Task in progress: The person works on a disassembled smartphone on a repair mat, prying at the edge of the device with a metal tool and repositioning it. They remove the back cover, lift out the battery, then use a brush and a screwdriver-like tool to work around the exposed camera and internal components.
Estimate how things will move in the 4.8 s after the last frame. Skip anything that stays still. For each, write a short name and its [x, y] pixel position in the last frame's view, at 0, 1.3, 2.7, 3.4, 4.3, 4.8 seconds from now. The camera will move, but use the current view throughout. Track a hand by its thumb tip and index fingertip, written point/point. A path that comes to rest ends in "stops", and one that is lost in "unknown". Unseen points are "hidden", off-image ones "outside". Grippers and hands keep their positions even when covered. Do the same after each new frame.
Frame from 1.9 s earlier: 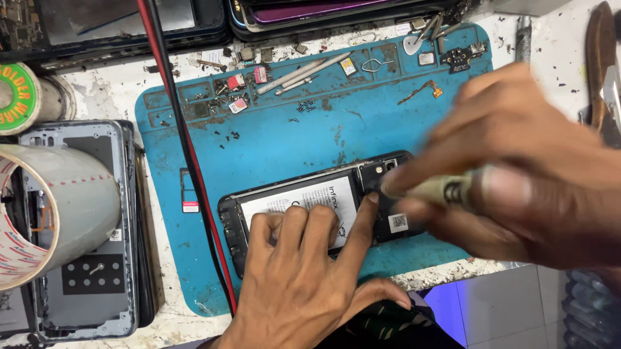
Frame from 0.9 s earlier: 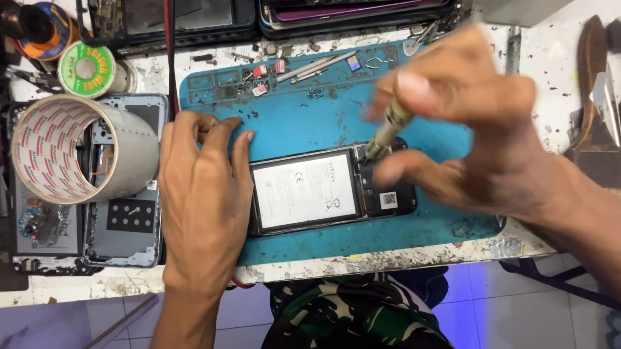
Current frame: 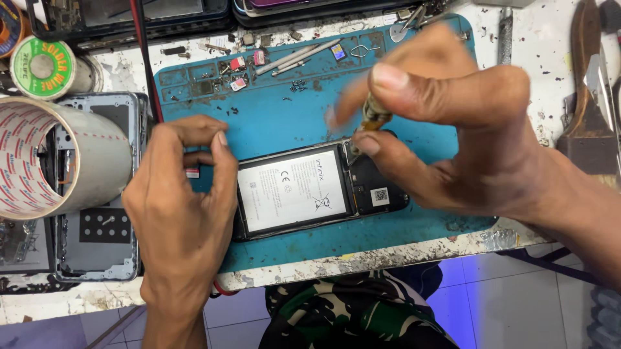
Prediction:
cream-handled precision screwdriver: [372, 116] [498, 211] [511, 97] [519, 129] [518, 153] [504, 136]
left hand: [223, 138]/[210, 141] [347, 236]/[306, 228] [425, 306]/[386, 203] [427, 289]/[393, 205] [415, 271]/[393, 204] [424, 295]/[390, 200]
right hand: [358, 164]/[377, 97] [417, 257]/[404, 206] [457, 130]/[467, 92] [467, 151]/[459, 116] [494, 155]/[458, 128] [437, 179]/[439, 116]

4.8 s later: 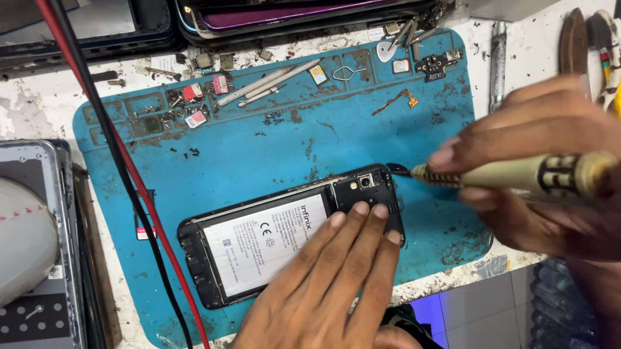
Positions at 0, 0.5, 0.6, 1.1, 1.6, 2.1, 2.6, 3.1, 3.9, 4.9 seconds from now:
cream-handled precision screwdriver: [505, 174] [496, 150] [503, 165] [487, 114] [456, 113] [440, 96] [438, 114] [449, 112] [450, 101] [522, 237]
left hand: [422, 334]/[379, 231] [424, 343]/[364, 224] [424, 347]/[363, 226] [365, 280]/[339, 204] [168, 155]/[159, 130] [159, 157]/[143, 158] [148, 156]/[139, 155] [165, 159]/[151, 142] [157, 173]/[124, 192] [373, 286]/[347, 280]
right hand: [432, 216]/[433, 149] [466, 222]/[470, 143] [464, 217]/[467, 140] [461, 150]/[493, 78] [440, 144]/[476, 86] [419, 140]/[456, 80] [415, 169]/[512, 75] [417, 150]/[505, 68] [389, 138]/[475, 39] [476, 275]/[443, 226]

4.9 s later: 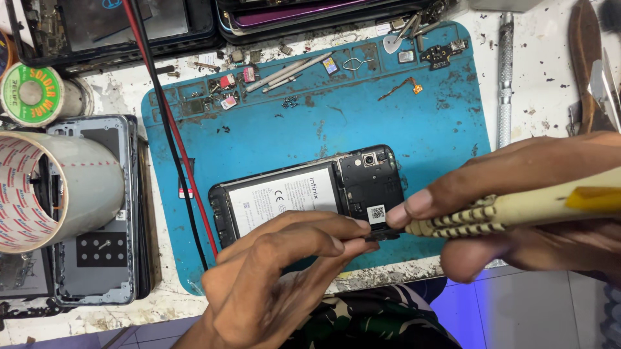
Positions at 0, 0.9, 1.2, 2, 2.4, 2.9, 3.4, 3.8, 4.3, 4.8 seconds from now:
cream-handled precision screwdriver: [519, 210] [482, 194] [530, 214] [504, 267] [496, 247] [466, 232] [452, 231] [477, 236] [475, 239] [531, 209]
left hand: [368, 248]/[337, 230] [345, 213]/[310, 198] [377, 275]/[362, 212] [384, 292]/[371, 225] [365, 258]/[372, 205] [227, 143]/[216, 118] [216, 143]/[207, 138] [224, 158]/[211, 164] [227, 166]/[220, 159] [223, 166]/[217, 157]
right hand: [474, 250]/[440, 199] [413, 218]/[385, 179] [470, 235]/[463, 205] [438, 277]/[412, 217] [450, 260]/[443, 216] [449, 276]/[438, 234] [481, 262]/[460, 260] [479, 247]/[449, 211] [517, 233]/[461, 193] [525, 193]/[495, 193]

